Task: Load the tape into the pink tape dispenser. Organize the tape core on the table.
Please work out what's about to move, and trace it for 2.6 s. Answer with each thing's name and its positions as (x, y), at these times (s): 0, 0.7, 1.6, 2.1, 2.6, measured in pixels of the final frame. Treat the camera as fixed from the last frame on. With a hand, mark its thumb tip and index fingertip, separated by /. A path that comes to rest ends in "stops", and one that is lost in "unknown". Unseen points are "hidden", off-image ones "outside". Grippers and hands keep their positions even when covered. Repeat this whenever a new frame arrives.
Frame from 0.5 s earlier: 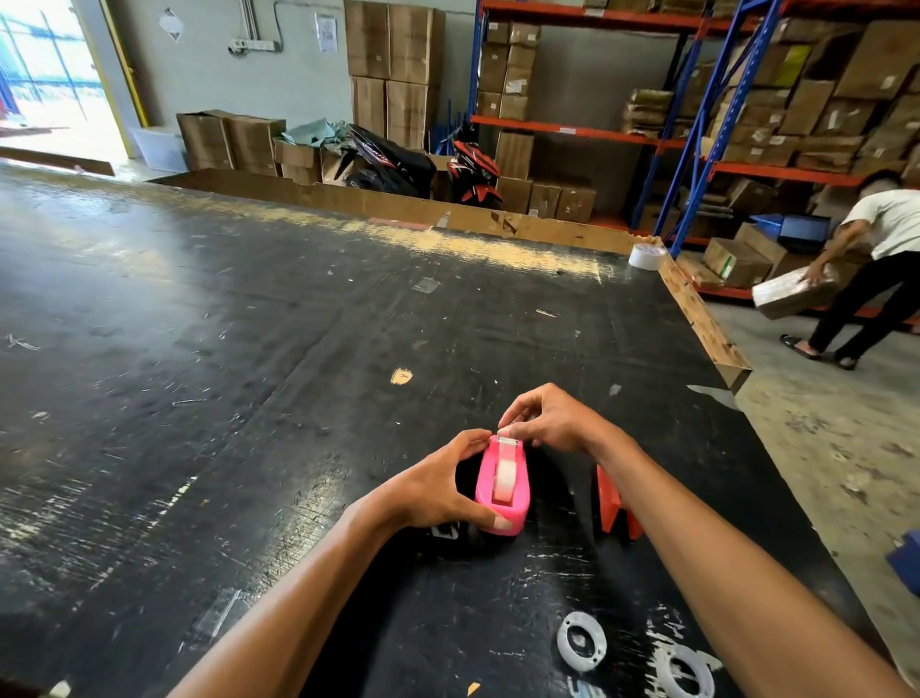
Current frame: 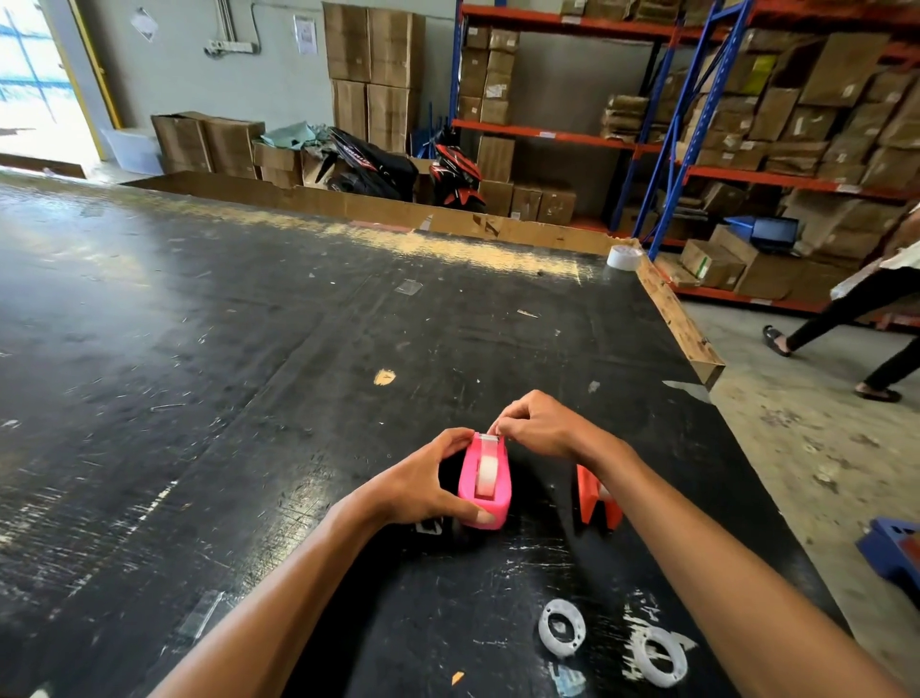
pink tape dispenser: (486, 481) (492, 472) (515, 464) stops
white plastic tape core: (562, 628) (562, 628) (562, 628) (562, 625) (426, 527)
white plastic tape core: (660, 656) (660, 656) (660, 656) (658, 656) (503, 544)
left hand: (488, 521)/(476, 433) (499, 498)/(498, 460) (512, 480)/(495, 429) (581, 664)/(591, 585) (437, 545)/(443, 506)
right hand: (499, 429)/(485, 442) (522, 455)/(518, 474) (575, 456)/(560, 466) outside/(642, 614) (493, 560)/(503, 531)

